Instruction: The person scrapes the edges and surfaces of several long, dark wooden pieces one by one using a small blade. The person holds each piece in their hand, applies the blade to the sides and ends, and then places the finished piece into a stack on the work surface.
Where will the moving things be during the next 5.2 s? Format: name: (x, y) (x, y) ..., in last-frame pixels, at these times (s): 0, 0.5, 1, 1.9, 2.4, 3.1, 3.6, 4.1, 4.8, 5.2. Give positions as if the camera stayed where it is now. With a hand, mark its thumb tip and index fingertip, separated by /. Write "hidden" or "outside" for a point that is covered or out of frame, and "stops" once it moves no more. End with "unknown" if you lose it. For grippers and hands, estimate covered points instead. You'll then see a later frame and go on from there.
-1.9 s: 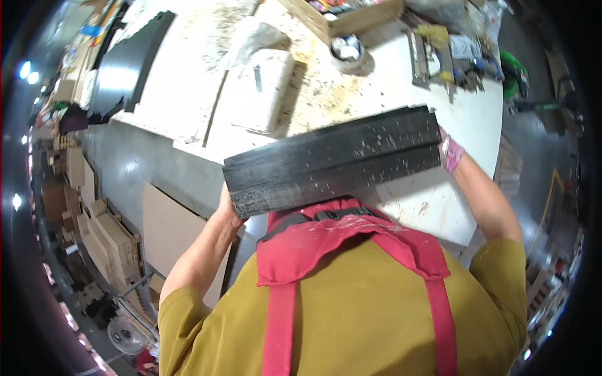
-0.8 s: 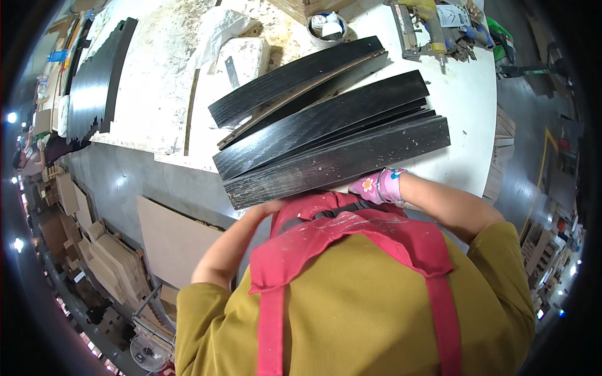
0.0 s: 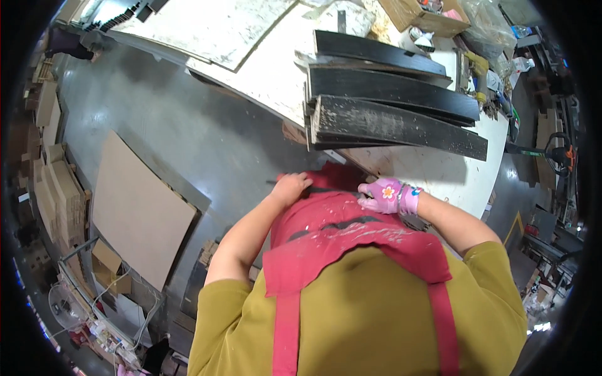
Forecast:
long dark wooden slat: (315, 189) (173, 188) (216, 37) outside outside outside outside (232, 6) outside outside
small metal scraper blade: (341, 22) (341, 22) (341, 22) (341, 22) (369, 14) outside (222, 2) hidden hidden hidden
left hand: (303, 190)/(307, 184) (177, 194)/(175, 188) (217, 30)/(216, 27) (288, 18)/(298, 9) (314, 56)/(332, 33) (204, 55)/(207, 22) (181, 52)/(175, 24) (174, 55)/(174, 25) (171, 22)/(190, 27) (171, 26)/(190, 29)
right hand: (360, 204)/(363, 196) (368, 215)/(382, 214) (444, 119)/(436, 114) (361, 42)/(375, 46) (360, 34)/(372, 45) outside (222, 18)/(227, 28) outside outside outside

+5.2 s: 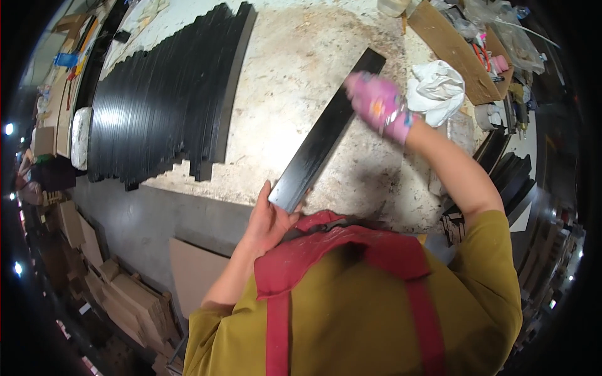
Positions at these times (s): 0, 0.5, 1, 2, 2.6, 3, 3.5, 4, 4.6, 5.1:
long dark wooden slat: (328, 130) (337, 129) (335, 138) (339, 131) (338, 129) (338, 128) (340, 127) (337, 125) (318, 131) (330, 107)
small metal scraper blade: hidden (299, 203) (304, 172) hidden (340, 147) (340, 147) (339, 147) (337, 148) (375, 67) (386, 61)
left hand: (268, 181)/(298, 178) (279, 179)/(305, 176) (284, 183)/(313, 181) (290, 181)/(318, 182) (309, 188)/(310, 173) (275, 174)/(312, 169) (273, 175)/(311, 168) (283, 175)/(302, 166) (267, 191)/(262, 181) (311, 164)/(299, 130)
right hand: (355, 98)/(354, 95) (314, 206)/(314, 201) (316, 181)/(322, 180) (321, 197)/(329, 191) (345, 158)/(355, 156) (334, 177)/(332, 168) (329, 185)/(328, 178) (344, 164)/(347, 157) (372, 76)/(376, 77) (388, 65)/(387, 65)

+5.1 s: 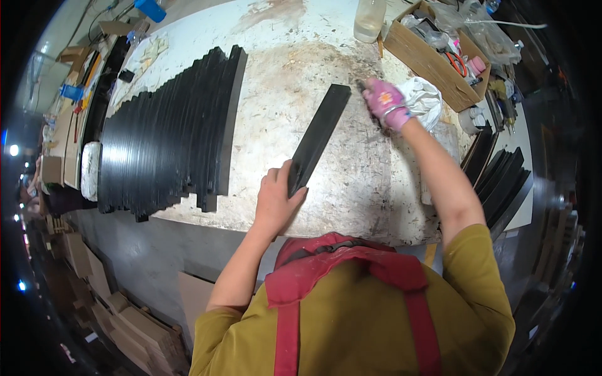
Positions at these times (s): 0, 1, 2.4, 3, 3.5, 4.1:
long dark wooden slat: (316, 139) (234, 125) stops
small metal scraper blade: (362, 88) (443, 207) (481, 217) (535, 173) (524, 172) hidden
left hand: (305, 192)/(290, 162) (312, 150)/(314, 133) (457, 249)/(469, 245) (452, 248)/(462, 245) (450, 249)/(462, 237) (459, 251)/(462, 226)
right hand: (364, 92)/(364, 92) (444, 226)/(442, 222) (487, 227)/(486, 227) (531, 174)/(528, 176) (522, 180)/(521, 180) (476, 242)/(477, 239)

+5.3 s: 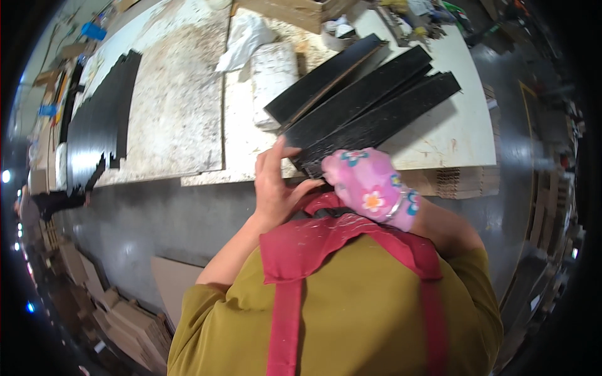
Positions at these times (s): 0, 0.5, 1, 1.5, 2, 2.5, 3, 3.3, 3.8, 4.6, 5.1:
long dark wooden slat with pale specks: (386, 120) (386, 120) (386, 120) (387, 95) (382, 104) (365, 102) (309, 51) (282, 61) (267, 67) (206, 95) (231, 122)
small metal scraper blade: hidden (458, 80) (454, 82) (444, 98) (447, 79) (449, 63) (402, 63) (326, 85) (346, 97) (371, 113) (210, 63)
left hand: (316, 182)/(278, 137) (311, 179)/(292, 140) (333, 172)/(334, 124) (368, 92)/(388, 112) (346, 111)/(370, 121) (299, 147)/(333, 139) (278, 41)/(326, 46) (263, 65)/(299, 47) (266, 68)/(291, 62) (244, 145)/(242, 124) (231, 167)/(225, 157)
right hand: (346, 160)/(346, 158) (448, 85)/(450, 91) (456, 89)/(459, 93) (448, 110)/(448, 109) (379, 146)/(377, 144) (457, 71)/(459, 71) (411, 87)/(413, 82) (338, 115)/(342, 99) (309, 145)/(302, 134) (375, 124)/(386, 132) (277, 59)/(275, 49)

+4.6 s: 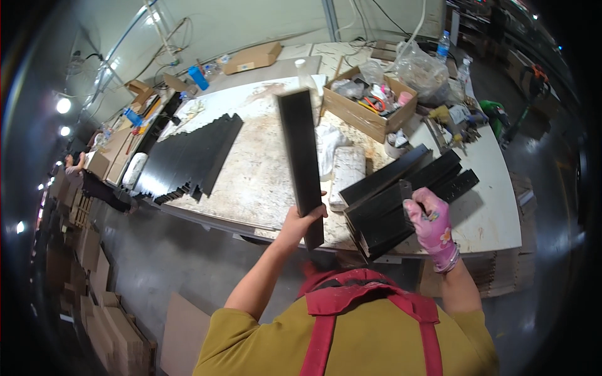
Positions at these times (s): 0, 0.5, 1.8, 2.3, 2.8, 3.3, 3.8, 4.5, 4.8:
long dark wooden slat with pale specks: (304, 169) (314, 195) (228, 157) stops
small metal scraper blade: (406, 193) (332, 147) (454, 216) (475, 194) (490, 177) (479, 171) (433, 197) (406, 193) (395, 191)
left hand: (322, 209)/(323, 197) (305, 227)/(302, 219) (248, 159)/(245, 150) (362, 251)/(367, 210) (369, 249)/(378, 217) (367, 248)/(376, 218) (374, 250)/(370, 217) (373, 250)/(370, 228) (369, 252)/(367, 230)
right hand: (408, 199)/(415, 205) (361, 153)/(360, 148) (455, 215)/(452, 223) (435, 206)/(434, 206) (483, 179)/(481, 184) (482, 175)/(483, 178) (439, 209)/(440, 212) (421, 184)/(422, 184) (423, 174)/(425, 176)

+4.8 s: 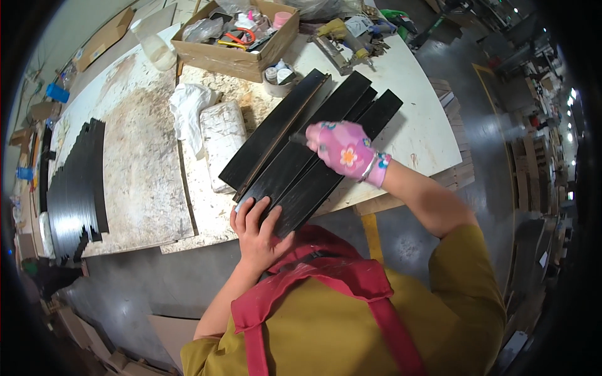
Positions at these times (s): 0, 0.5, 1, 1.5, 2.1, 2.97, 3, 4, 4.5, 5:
long dark wooden slat: (334, 169) (334, 169) (334, 169) (334, 169) (348, 152) (336, 176) (332, 172) (198, 178) (192, 174) (193, 173)
small metal scraper blade: (300, 140) (308, 136) (318, 132) (400, 96) (409, 96) (417, 92) (424, 90) (258, 145) (169, 188) (170, 202)
left hand: (291, 230)/(278, 207) (297, 226)/(241, 196) (295, 232)/(241, 204) (286, 232)/(290, 217) (301, 226)/(312, 203) (273, 233)/(304, 215) (265, 231)/(298, 214) (169, 229)/(187, 218) (161, 219)/(182, 208) (164, 220)/(179, 212)
right hand: (334, 110)/(336, 111) (291, 189)/(291, 189) (326, 143)/(334, 143) (402, 93)/(401, 96) (410, 91)/(408, 94) (419, 98)/(421, 103) (422, 95)/(423, 100) (181, 238)/(179, 235) (174, 204)/(178, 201) (176, 220)/(180, 217)

